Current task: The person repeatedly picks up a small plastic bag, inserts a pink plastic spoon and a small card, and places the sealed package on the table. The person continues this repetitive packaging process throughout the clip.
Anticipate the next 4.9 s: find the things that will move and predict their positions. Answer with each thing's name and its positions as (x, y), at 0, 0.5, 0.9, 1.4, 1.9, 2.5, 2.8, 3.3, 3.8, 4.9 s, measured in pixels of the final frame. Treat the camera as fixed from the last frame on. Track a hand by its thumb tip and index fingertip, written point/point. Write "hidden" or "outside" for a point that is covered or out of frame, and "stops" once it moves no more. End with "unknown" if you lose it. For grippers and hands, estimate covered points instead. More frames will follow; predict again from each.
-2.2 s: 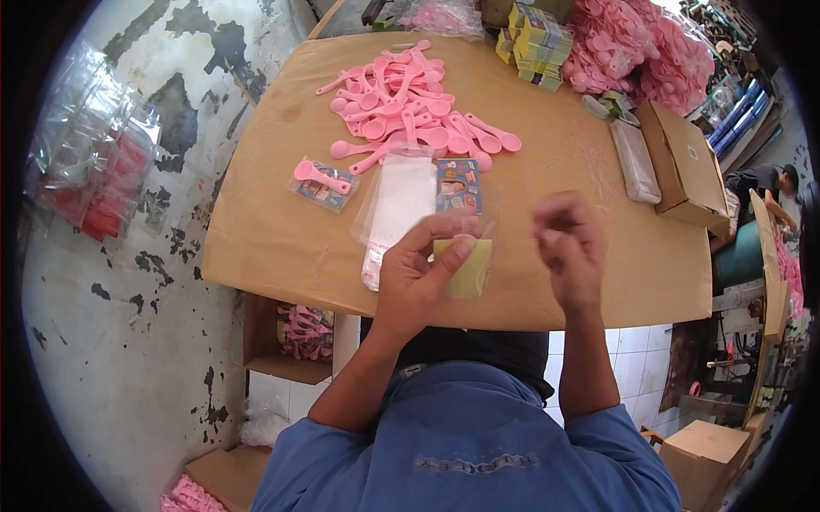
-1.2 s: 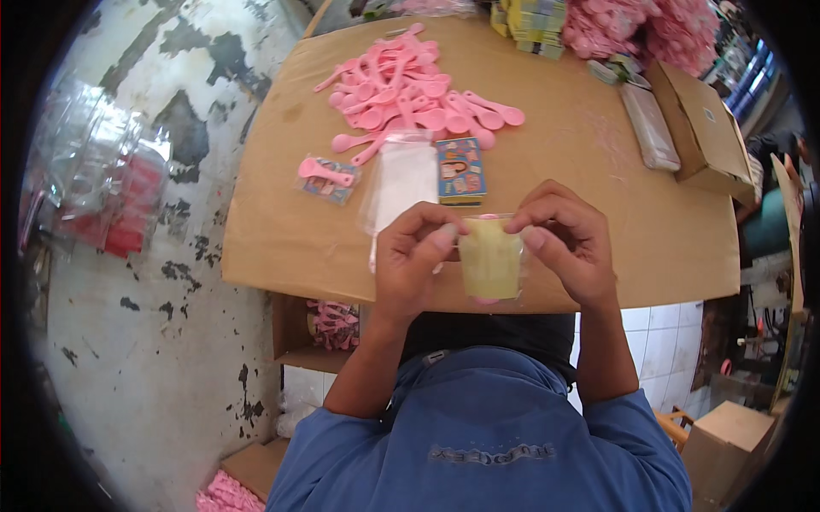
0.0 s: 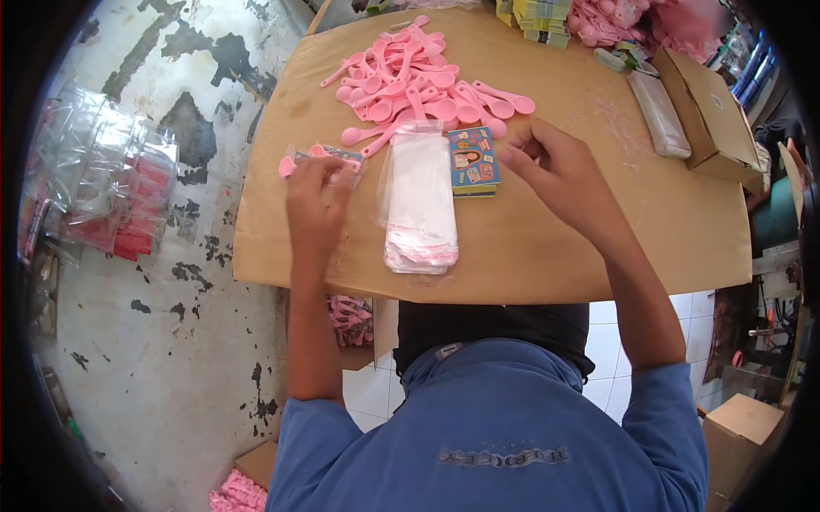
small clear plastic bag: hidden (389, 166) (370, 185) (419, 160) (460, 175) (467, 215) (453, 209) (357, 203) (363, 217) (430, 207)
blue picture card with yellow back: (473, 157) (484, 149) (494, 195) (499, 200) (491, 197) (460, 213) (449, 205) (368, 206) (371, 221) (426, 204)
pink plastic spoon: (505, 97) (505, 97) (505, 97) (505, 97) (505, 97) (505, 97) (505, 97) (505, 97) hidden (420, 196)
left hand: (349, 173)/(340, 166) (381, 173)/(378, 178) (359, 175)/(356, 157) (430, 174)/(422, 150) (472, 184)/(474, 157) (459, 190)/(430, 130) (455, 189)/(442, 139) (341, 184)/(358, 161) (340, 203)/(363, 175) (378, 184)/(410, 153)
right hand: (502, 162)/(517, 162) (504, 145)/(507, 148) (512, 204)/(507, 196) (516, 215)/(507, 210) (523, 213)/(521, 200) (495, 226)/(494, 223) (480, 225)/(496, 219) (497, 194)/(492, 178) (489, 86)/(487, 80) (482, 230)/(486, 207)

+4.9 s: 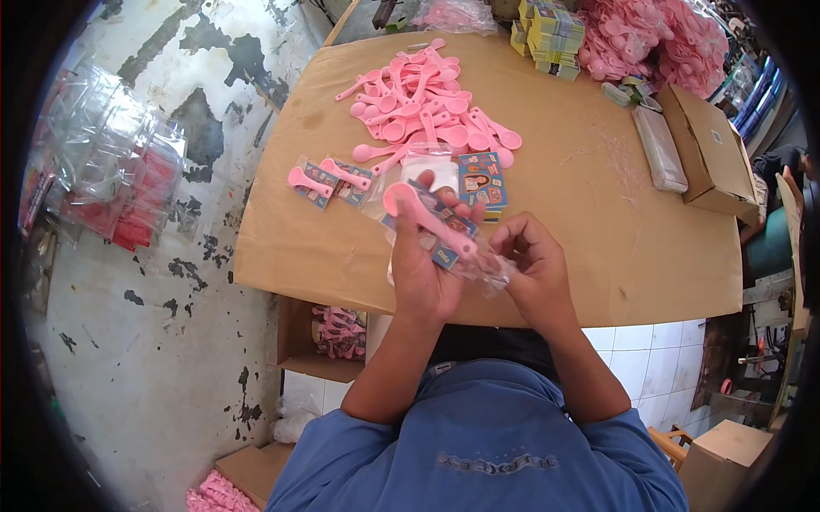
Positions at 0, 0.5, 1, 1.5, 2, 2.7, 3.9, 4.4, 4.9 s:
small clear plastic bag: (437, 230) (460, 237) (456, 245) (501, 248) (493, 268) (494, 262) (497, 275) (474, 255) (317, 179)
blue picture card with yellow back: (433, 227) (455, 230) (452, 234) (501, 252) (492, 276) (491, 273) (497, 274) (474, 255) (318, 182)
pink plastic spoon: (428, 219) (449, 215) (445, 219) hidden hidden hidden hidden hidden (316, 172)
left hand: (389, 204)/(421, 177) (445, 199)/(480, 185) (447, 198)/(485, 186) (482, 228)/(495, 190) (501, 251)/(488, 195) (505, 252)/(500, 214) (457, 257)/(466, 252) (456, 263)/(462, 223) (381, 199)/(374, 189)
right hand: (485, 255)/(489, 234) (479, 265)/(493, 206) (521, 274)/(507, 260) (521, 247)/(525, 200) (523, 217)/(525, 191) (615, 187)/(617, 180) (532, 245)/(526, 247) (534, 244)/(551, 221) (496, 193)/(513, 195)

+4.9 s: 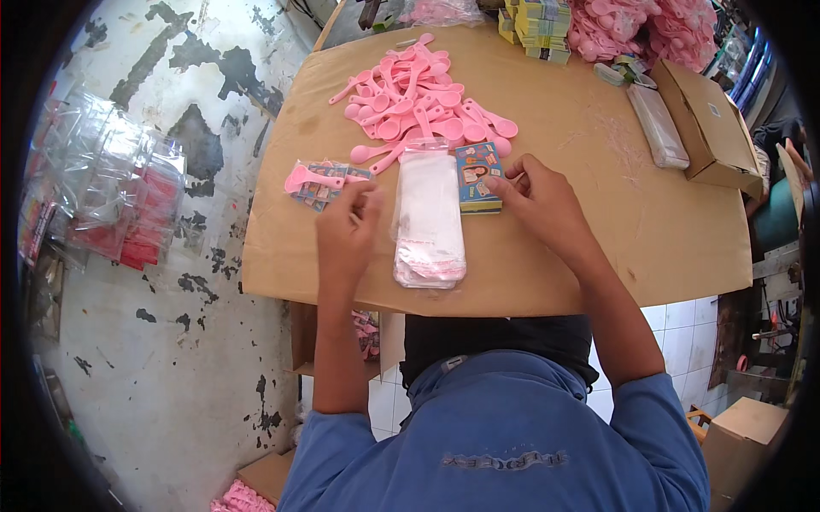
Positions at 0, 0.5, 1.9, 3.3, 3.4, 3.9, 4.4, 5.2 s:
small clear plastic bag: hidden (408, 178) (414, 173) (395, 222) (368, 229) (350, 246) (345, 227) (448, 225)
blue picture card with yellow back: (479, 173) (511, 155) (468, 224) (401, 228) (375, 233) (351, 248) (340, 228) (440, 219)
pink plastic spoon: (493, 119) (493, 119) (493, 119) (493, 119) (493, 119) (510, 135) (528, 154) (433, 210)
left hand: (381, 198)/(372, 189) (391, 194)/(390, 200) (426, 190)/(424, 172) (388, 200)/(398, 172) (349, 204)/(361, 185) (328, 224)/(339, 211) (305, 217)/(319, 192) (407, 196)/(435, 174)
right hand: (494, 183)/(512, 184) (517, 167)/(523, 166) (489, 225)/(484, 219) (467, 240)/(475, 229) (476, 222)/(476, 211) (468, 104)/(467, 91) (569, 152)/(574, 148) (479, 241)/(501, 224)

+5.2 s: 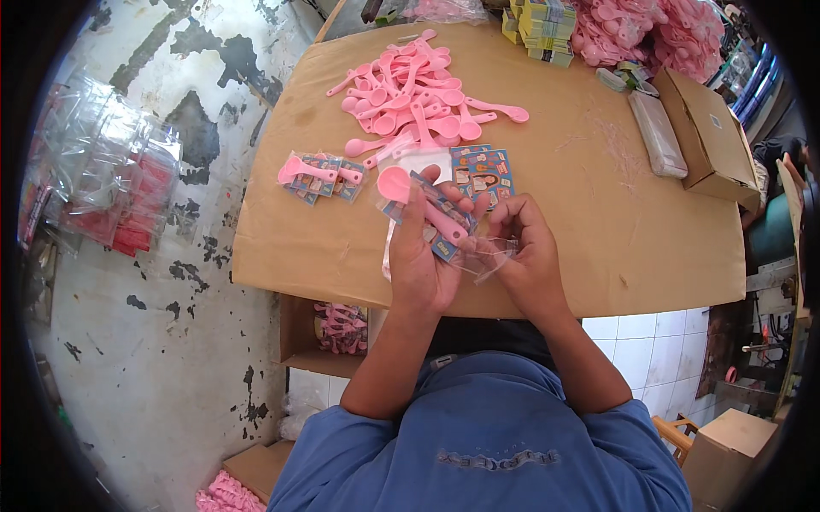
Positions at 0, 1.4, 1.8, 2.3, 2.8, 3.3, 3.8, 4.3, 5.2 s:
small clear plastic bag: (439, 224) (491, 262) (497, 260) (481, 252) (486, 252) (495, 264) (425, 228) (315, 173) (315, 173)
blue picture card with yellow back: (430, 218) (490, 270) (494, 275) (479, 254) (486, 252) (496, 263) (421, 229) (317, 178) (317, 178)
pink plastic spoon: (424, 207) hidden hidden hidden hidden hidden (419, 238) (312, 170) (312, 170)
blue picture card with yellow back: (484, 175) (484, 175) (484, 175) (484, 175) (484, 175) (484, 175) (484, 175) (491, 178) (488, 224)
left hand: (399, 193)/(429, 171) (501, 243)/(486, 185) (497, 260)/(490, 199) (485, 234)/(481, 216) (467, 230)/(472, 215) (454, 252)/(458, 240) (411, 238)/(413, 209) (394, 203)/(381, 206) (408, 185)/(406, 172)
right hand: (470, 241)/(493, 225) (529, 209)/(543, 171) (527, 202)/(529, 186) (616, 196)/(611, 188) (515, 224)/(506, 215) (527, 232)/(517, 240) (539, 211)/(544, 190) (496, 192)/(522, 190) (498, 232)/(492, 232)

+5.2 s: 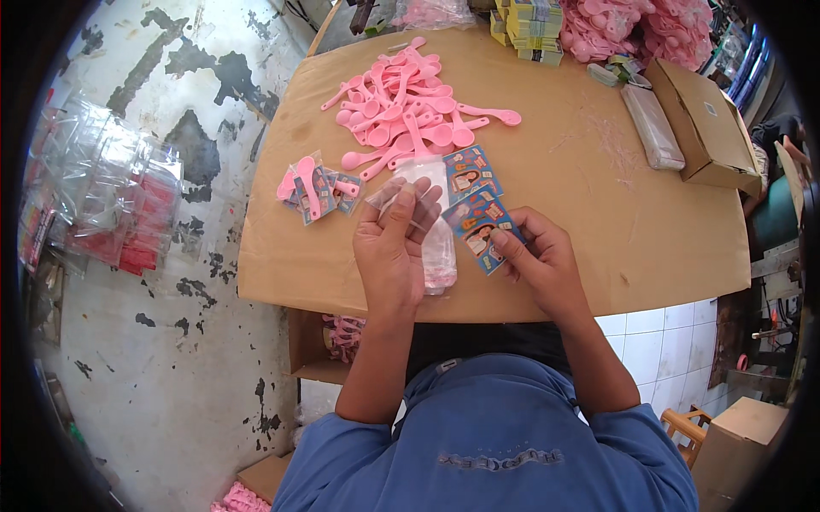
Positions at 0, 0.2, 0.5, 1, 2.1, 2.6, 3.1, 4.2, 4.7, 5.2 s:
small clear plastic bag: (405, 206) (421, 194) (435, 200) (418, 198) (450, 199) (461, 223) (451, 239) (339, 254) (332, 237) (393, 237)
blue picture card with yellow back: (486, 229) (494, 211) (484, 240) (500, 226) (472, 215) (463, 224) (446, 235) (344, 254) (335, 235) (388, 232)
pink plastic spoon: (491, 113) (491, 113) (491, 113) (491, 113) (491, 113) (491, 113) (491, 113) hidden (520, 158) (433, 250)
left hand: (404, 194)/(402, 181) (421, 194)/(419, 179) (434, 198)/(432, 183) (423, 199)/(414, 181) (449, 204)/(438, 179) (458, 216)/(419, 163) (428, 207)/(408, 158) (308, 231)/(328, 215) (289, 227)/(309, 201) (340, 229)/(367, 194)
right hand: (496, 237)/(490, 237) (506, 223)/(500, 222) (498, 245)/(493, 240) (515, 236)/(508, 237) (505, 229)/(504, 221) (486, 231)/(478, 220) (473, 247)/(483, 252) (469, 105)/(462, 95) (569, 149)/(566, 140) (492, 251)/(492, 236)

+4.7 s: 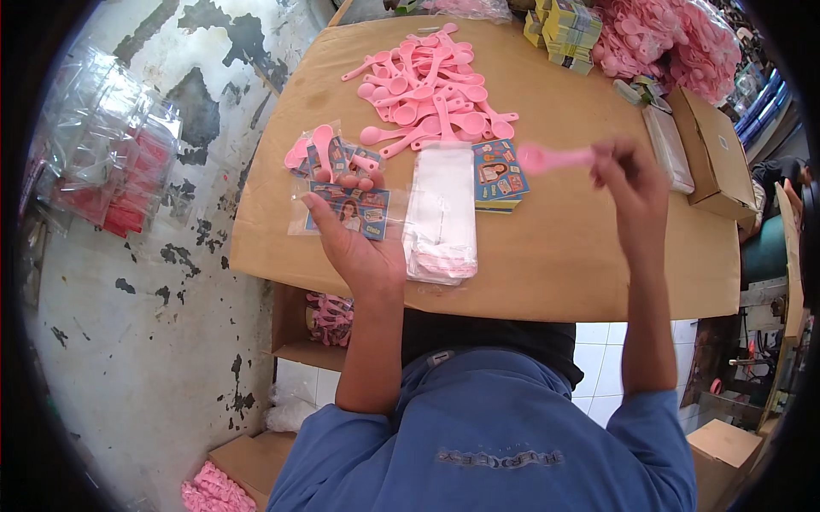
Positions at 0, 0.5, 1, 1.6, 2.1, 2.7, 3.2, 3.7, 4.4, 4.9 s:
small clear plastic bag: (348, 212) (419, 220) (466, 226) (515, 256) (522, 240) (525, 255) (517, 248) (535, 249) (538, 261) (499, 216)
blue picture card with yellow back: (348, 211) (412, 215) (460, 220) (509, 238) (520, 254) (521, 271) (513, 259) (534, 250) (538, 263) (499, 216)
pink plastic spoon: (556, 159) (459, 238) (459, 209) (512, 226) hidden hidden hidden hidden hidden hidden
left hand: (303, 196)/(326, 171) (365, 205)/(395, 171) (439, 189)/(466, 173) (493, 197)/(520, 181) (532, 225)/(531, 192) (531, 251)/(526, 190) (527, 237)/(523, 207) (516, 223)/(522, 208) (505, 236)/(500, 227) (475, 230)/(477, 196)
right hand: (602, 158)/(600, 149) (517, 247)/(517, 232) (507, 249)/(525, 225) (532, 249)/(516, 231) (558, 234)/(577, 191) (554, 206)/(563, 186) (643, 194)/(646, 193) (561, 218)/(553, 208) (555, 237)/(558, 230) (547, 233)/(555, 217)

